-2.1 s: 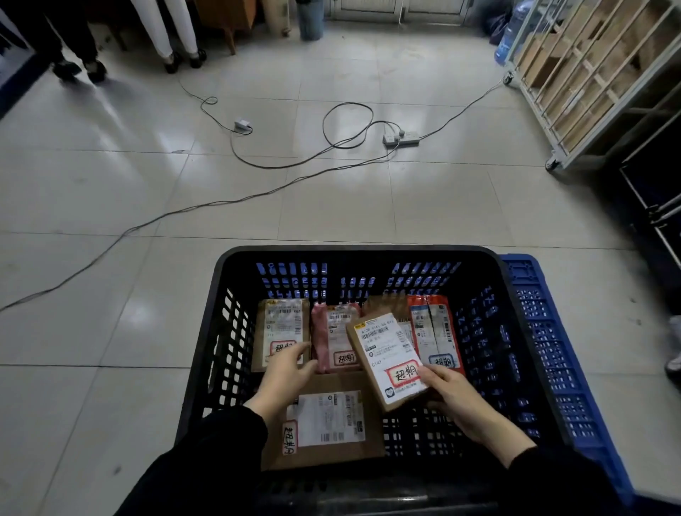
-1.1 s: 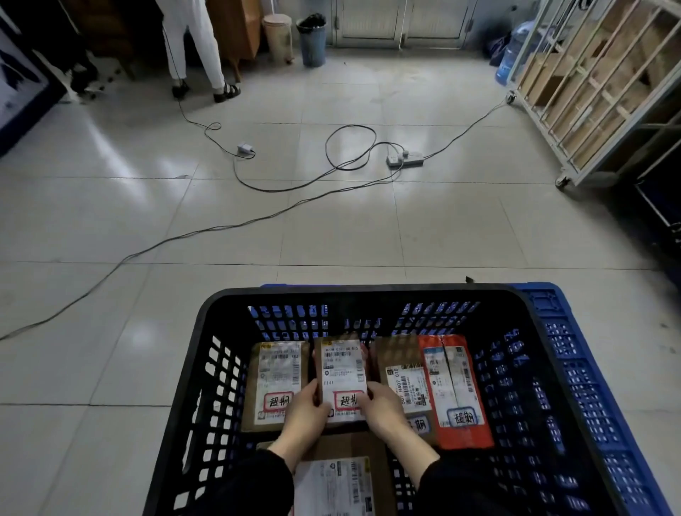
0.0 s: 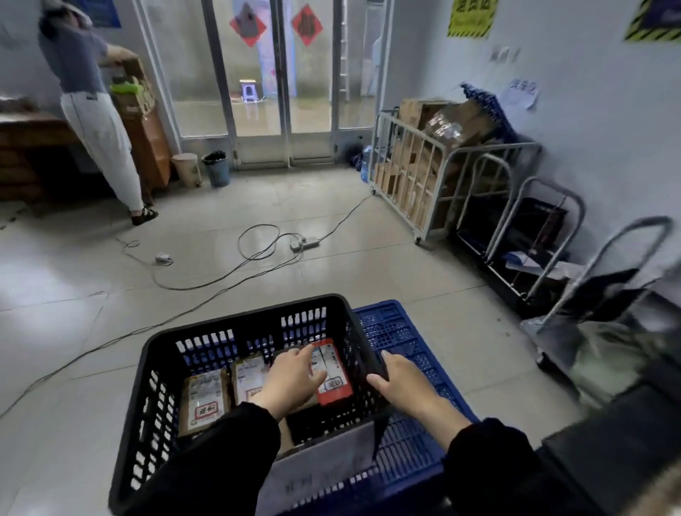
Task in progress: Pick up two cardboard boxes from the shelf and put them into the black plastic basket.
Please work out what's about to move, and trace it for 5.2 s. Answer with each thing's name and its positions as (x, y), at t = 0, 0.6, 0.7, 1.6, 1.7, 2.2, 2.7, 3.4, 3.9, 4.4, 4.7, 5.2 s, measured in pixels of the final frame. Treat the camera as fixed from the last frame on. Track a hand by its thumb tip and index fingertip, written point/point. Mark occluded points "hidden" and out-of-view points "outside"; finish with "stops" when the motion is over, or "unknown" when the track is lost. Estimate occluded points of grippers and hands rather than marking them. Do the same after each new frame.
left hand: (325, 368)/(311, 340) outside/(489, 461) outside unknown
right hand: (366, 373)/(379, 357) outside outside unknown

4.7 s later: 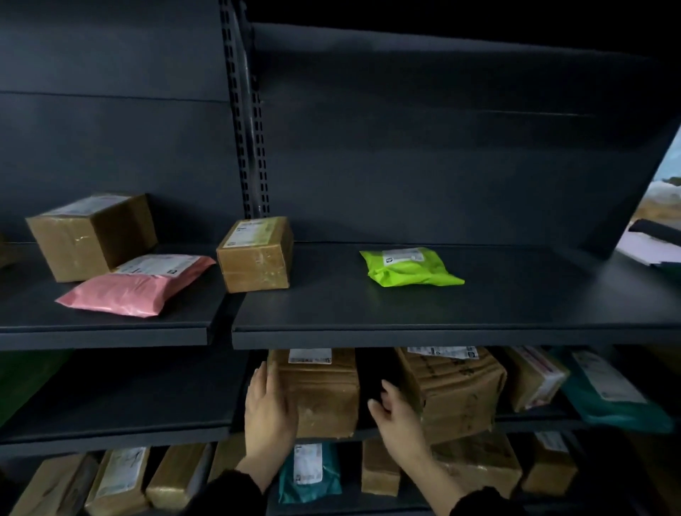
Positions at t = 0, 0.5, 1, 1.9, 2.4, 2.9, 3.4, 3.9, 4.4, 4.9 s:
large cardboard box with slanted label: (451, 392) (447, 394) (435, 399) (427, 402) (417, 400) stops
cardboard box with blue-bordered sticker: (534, 377) (534, 377) (534, 377) (534, 377) (534, 377) (534, 377) (534, 377) (520, 390) (524, 405) (562, 409)
left hand: (287, 394)/(274, 363) (410, 374)/(392, 356) (419, 395)/(409, 387) (405, 415)/(395, 391) (401, 389)/(386, 359) (527, 395)/(504, 366) (536, 385)/(522, 375) (489, 427)/(498, 434) (535, 440)/(500, 420) (565, 443)/(529, 411)
right hand: (370, 398)/(382, 376) (498, 370)/(502, 358) (489, 382)/(487, 377) (479, 401)/(478, 386) (475, 392)/(472, 378) (587, 399)/(580, 390) (550, 375)/(539, 369) (544, 418)/(519, 394) (560, 425)/(542, 411) (599, 450)/(581, 426)

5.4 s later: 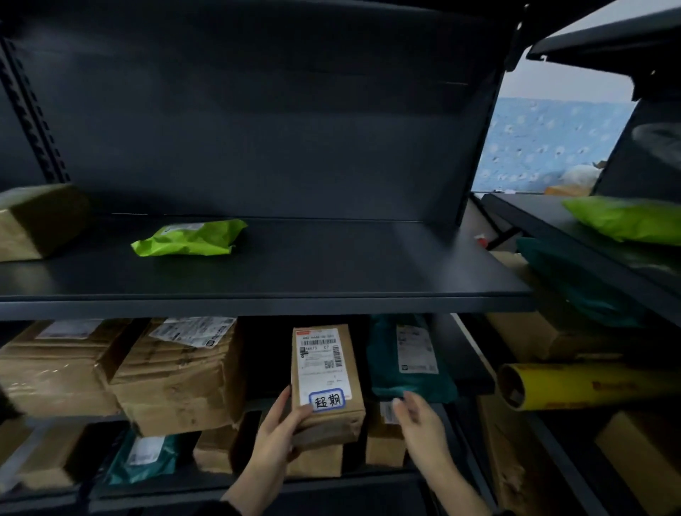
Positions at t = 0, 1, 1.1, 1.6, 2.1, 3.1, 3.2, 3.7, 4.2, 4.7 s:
cardboard box with blue-bordered sticker: (326, 383) (341, 388) (342, 390) (345, 389) (341, 377) (309, 461) (304, 481) (303, 492) (291, 466) (295, 467)
teal plastic mailer bag: (410, 360) (409, 390) (408, 394) (409, 393) (403, 376) (394, 355) stops
left hand: (314, 405)/(294, 384) (333, 404)/(313, 388) (333, 407)/(313, 391) (338, 414)/(314, 393) (334, 403)/(311, 384) (299, 508)/(278, 468) outside/(274, 489) outside/(273, 495) (281, 509)/(267, 468) (287, 512)/(272, 469)
right hand: (394, 400)/(400, 391) (446, 433)/(440, 429) (450, 442)/(443, 439) (449, 444)/(442, 441) (440, 411)/(433, 408) (411, 466)/(435, 448) (406, 482)/(431, 460) (386, 489)/(413, 469) (366, 438)/(404, 419) (364, 452)/(381, 419)

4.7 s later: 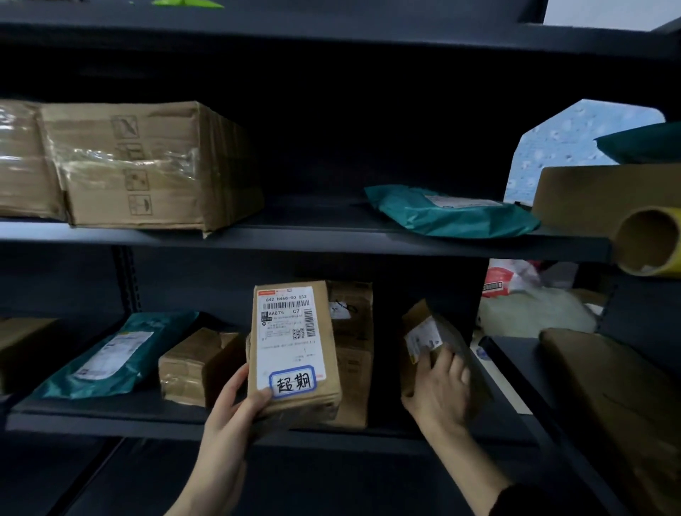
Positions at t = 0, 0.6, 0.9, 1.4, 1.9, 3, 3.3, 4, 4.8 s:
cardboard box with blue-bordered sticker: (294, 352) (296, 354) (280, 355) (197, 368) (187, 384) (127, 322) (48, 308) outside (64, 359)
small brown box with white label: (438, 353) (435, 378) (442, 375) (448, 376) stops
wide SF cardboard box: (349, 349) (349, 349) (349, 349) (322, 349) (333, 351) (320, 350) stops
small cardboard box with red-bordered sticker and scribble: (199, 367) (199, 367) (199, 367) (199, 367) (199, 367) (199, 367) (199, 367) (199, 367) (185, 357)
left hand: (272, 396)/(259, 358) (272, 395)/(262, 356) (254, 397)/(247, 358) (173, 409)/(172, 378) (161, 421)/(160, 390) (89, 344)/(86, 341) outside/(12, 326) outside (23, 385)/(49, 368)
right hand: (399, 391)/(425, 345) (405, 385)/(445, 359) (415, 382)/(453, 357) (346, 361)/(350, 330) (363, 372)/(370, 343) (283, 317)/(302, 293) (204, 300)/(235, 283) (111, 357)/(161, 351) (189, 336)/(204, 340)

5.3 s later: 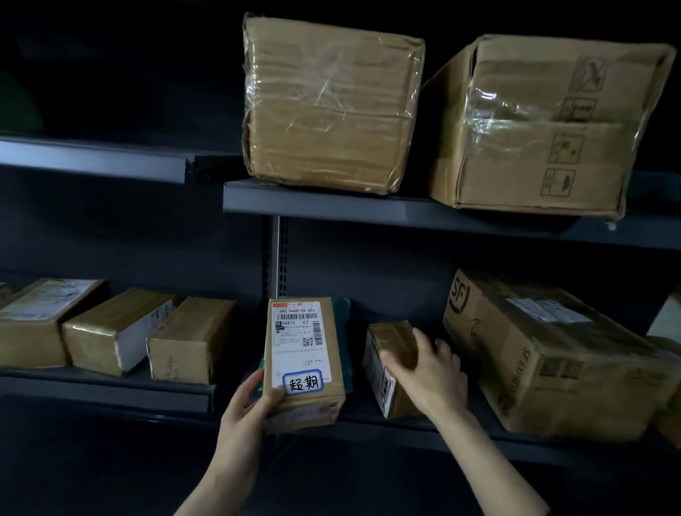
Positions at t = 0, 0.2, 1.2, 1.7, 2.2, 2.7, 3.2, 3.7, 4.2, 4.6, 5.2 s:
cardboard box with blue-bordered sticker: (303, 362) (299, 363) (307, 334) (272, 280) hidden hidden hidden hidden hidden hidden hidden
small cardboard box with red-bordered sticker and scribble: (394, 368) (391, 362) (403, 354) (474, 311) hidden hidden hidden hidden hidden hidden hidden
left hand: (282, 393)/(275, 367) (278, 392)/(272, 368) (287, 350)/(274, 344) (187, 283)/(192, 283) unknown
right hand: (385, 352)/(417, 327) (393, 357)/(413, 335) (428, 347)/(422, 350) (557, 265)/(513, 299) unknown

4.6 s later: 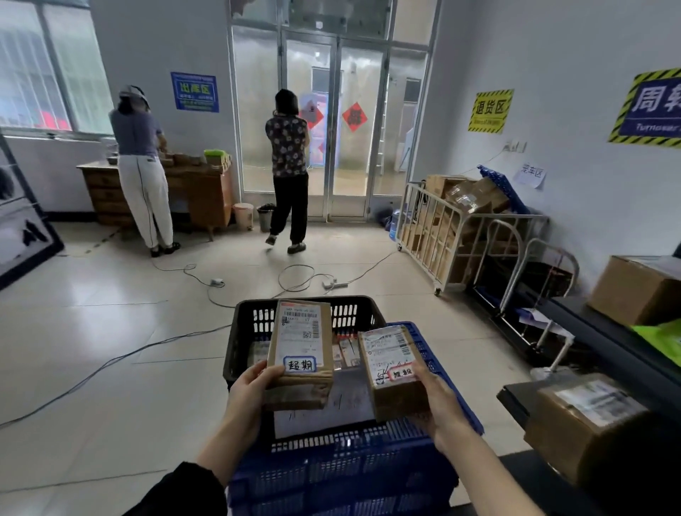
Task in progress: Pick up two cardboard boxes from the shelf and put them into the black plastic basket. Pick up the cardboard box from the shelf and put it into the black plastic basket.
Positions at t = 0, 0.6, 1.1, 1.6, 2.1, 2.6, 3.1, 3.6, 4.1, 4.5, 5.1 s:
cardboard box with blue-bordered sticker: (300, 352) (278, 324) (268, 341) (265, 346) (263, 346) (266, 331) (279, 335) (279, 335) (279, 335) hidden hidden
small cardboard box with red-bordered sticker and scribble: (394, 370) (344, 319) (316, 327) (298, 339) (294, 339) (296, 339) (296, 339) (296, 339) hidden hidden hidden
left hand: (284, 370)/(279, 362) (266, 327)/(257, 327) (259, 342)/(250, 349) (257, 350)/(248, 354) (255, 351)/(251, 350) (266, 334)/(260, 332) (296, 329)/(284, 317) (376, 360)/(369, 342) (513, 487)/(498, 445) outside outside
right hand: (409, 366)/(406, 373) (353, 312)/(355, 321) (322, 324)/(325, 330) (305, 339)/(308, 345) (301, 339)/(305, 344) (310, 330)/(319, 333) (329, 328)/(341, 315) (409, 364)/(428, 348) outside/(613, 503) outside outside

